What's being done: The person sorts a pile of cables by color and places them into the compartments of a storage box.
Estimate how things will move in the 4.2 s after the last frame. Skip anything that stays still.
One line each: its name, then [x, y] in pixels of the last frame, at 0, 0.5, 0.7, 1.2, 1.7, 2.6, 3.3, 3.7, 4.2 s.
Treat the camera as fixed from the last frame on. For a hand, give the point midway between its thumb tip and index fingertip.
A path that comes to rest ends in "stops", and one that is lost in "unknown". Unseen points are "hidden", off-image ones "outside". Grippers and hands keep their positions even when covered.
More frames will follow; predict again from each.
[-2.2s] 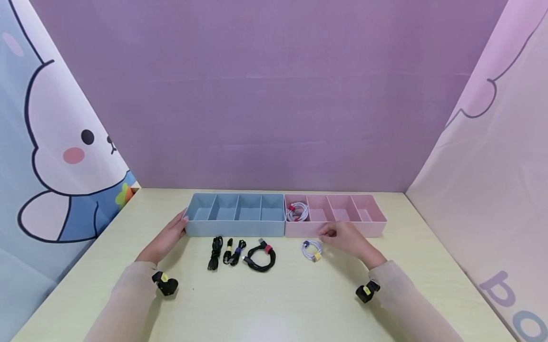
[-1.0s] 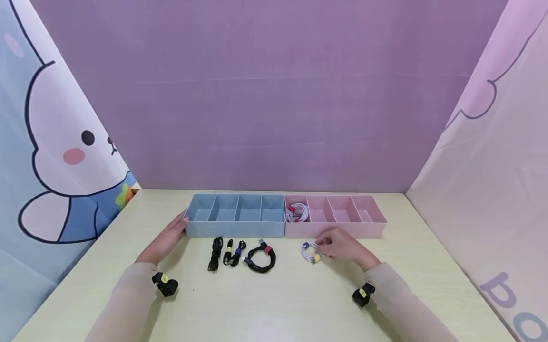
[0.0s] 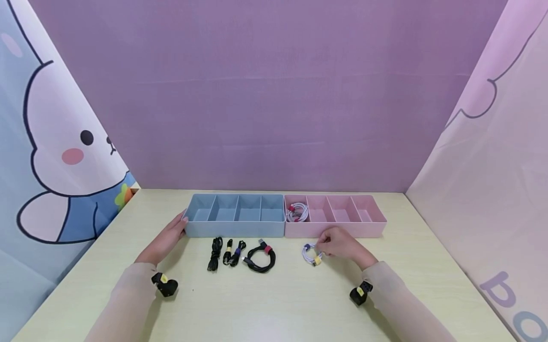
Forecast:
white coiled cable with yellow and blue ties: [312, 254] [311, 253] [311, 251] [310, 249] [309, 245] [308, 233] [305, 223] [303, 219] [302, 214]
right hand: [316, 249] [315, 247] [315, 246] [315, 242] [314, 238] [314, 227] [310, 218] [310, 214] [309, 210]

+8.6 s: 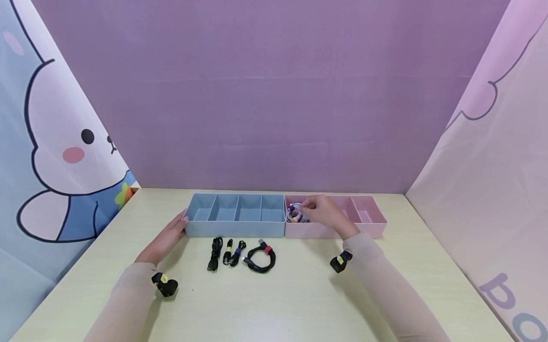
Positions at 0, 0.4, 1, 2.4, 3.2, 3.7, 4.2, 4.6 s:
right hand: [298, 210] [298, 213] [296, 217] [279, 237] [271, 246] [267, 250] [265, 252] [266, 255]

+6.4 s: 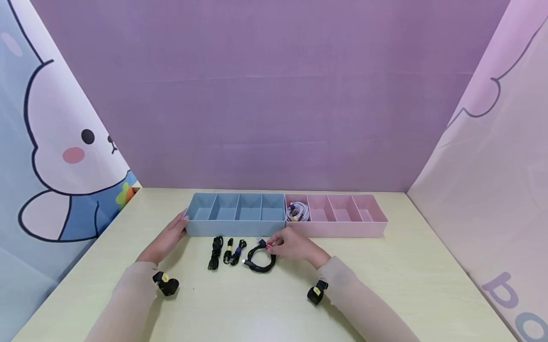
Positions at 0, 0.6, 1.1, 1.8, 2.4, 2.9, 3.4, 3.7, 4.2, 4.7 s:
black coiled cable with red tie: [261, 256] [261, 254] [262, 250] [266, 238] [267, 230] [269, 226] [272, 218] [274, 213] [276, 210] [276, 208]
right hand: [265, 250] [266, 247] [268, 242] [271, 230] [274, 223] [276, 219] [278, 213] [280, 209] [282, 205] [283, 202]

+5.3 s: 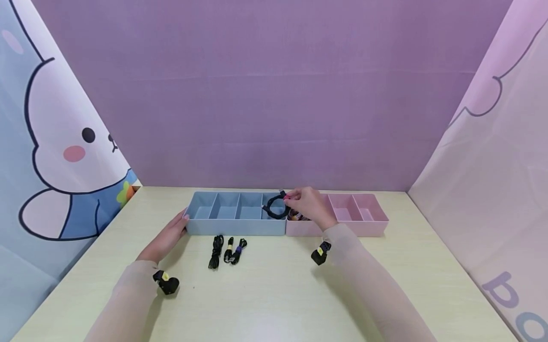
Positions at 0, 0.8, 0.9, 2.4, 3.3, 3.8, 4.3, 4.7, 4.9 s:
right hand: [282, 201] [283, 200] [283, 200] [263, 218] [245, 240] [240, 248] [243, 252] [239, 251] [239, 251]

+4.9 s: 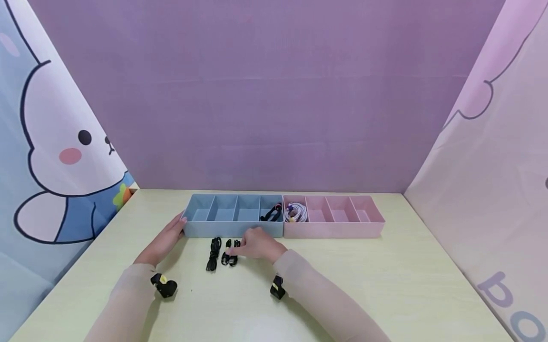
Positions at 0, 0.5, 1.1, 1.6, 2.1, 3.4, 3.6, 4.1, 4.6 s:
black bundled cable with blue tie: [235, 253] [236, 253] [235, 251] [233, 247] [233, 241] [243, 226] [246, 224] [254, 214] [261, 207]
right hand: [237, 253] [237, 256] [231, 253] [230, 249] [228, 243] [239, 226] [242, 224] [250, 215] [258, 207]

